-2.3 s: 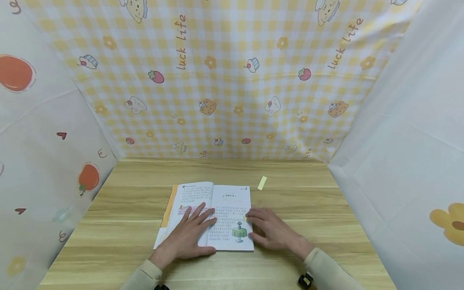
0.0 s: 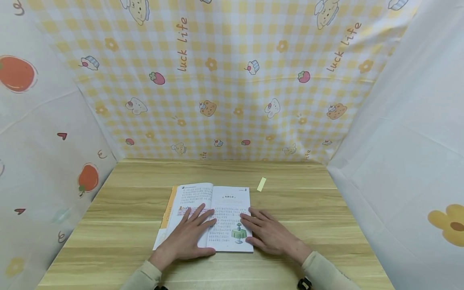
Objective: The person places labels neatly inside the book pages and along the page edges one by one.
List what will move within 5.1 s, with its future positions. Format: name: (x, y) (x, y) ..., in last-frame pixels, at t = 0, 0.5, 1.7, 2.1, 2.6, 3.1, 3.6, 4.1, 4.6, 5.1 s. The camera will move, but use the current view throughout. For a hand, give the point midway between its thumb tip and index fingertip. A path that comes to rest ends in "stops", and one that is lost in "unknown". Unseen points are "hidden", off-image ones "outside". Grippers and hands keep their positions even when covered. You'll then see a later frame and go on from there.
right hand: (241, 231) (244, 230) (249, 234) (241, 246) (239, 251) (240, 249) (240, 248) (240, 248) (243, 247) (245, 243)

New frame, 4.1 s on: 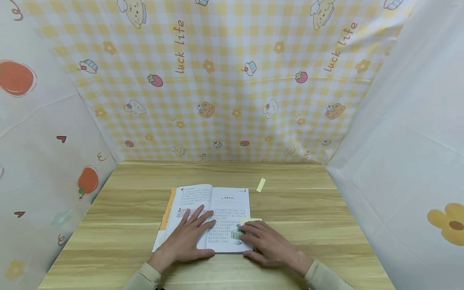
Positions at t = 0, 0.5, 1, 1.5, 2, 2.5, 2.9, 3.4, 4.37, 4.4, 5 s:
right hand: (239, 249) (242, 248) (244, 244) (246, 239) (244, 235) (239, 234) (232, 235) (225, 238) (215, 243) (214, 243) (210, 245)

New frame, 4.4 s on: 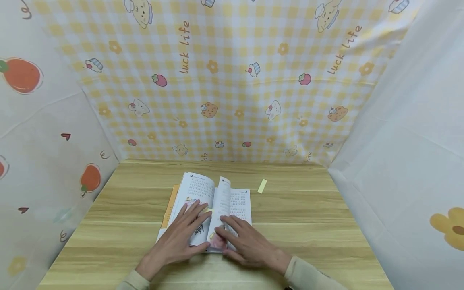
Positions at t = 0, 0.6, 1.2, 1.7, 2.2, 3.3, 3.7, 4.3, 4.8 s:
right hand: (216, 242) (211, 244) (210, 246) (208, 249) (210, 250) (231, 229) (244, 217) (258, 204) (265, 193)

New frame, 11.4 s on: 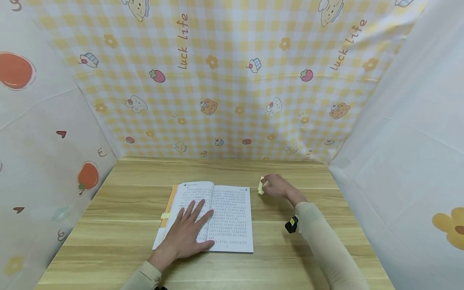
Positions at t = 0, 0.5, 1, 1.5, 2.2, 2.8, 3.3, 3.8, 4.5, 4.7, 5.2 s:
pale yellow sticky label: (262, 187) (265, 187) (268, 186) (268, 190) (265, 195) (260, 198) (256, 201) (254, 203) stops
right hand: (261, 188) (262, 189) (263, 188) (262, 192) (259, 198) (254, 202) (250, 205) (247, 207) stops

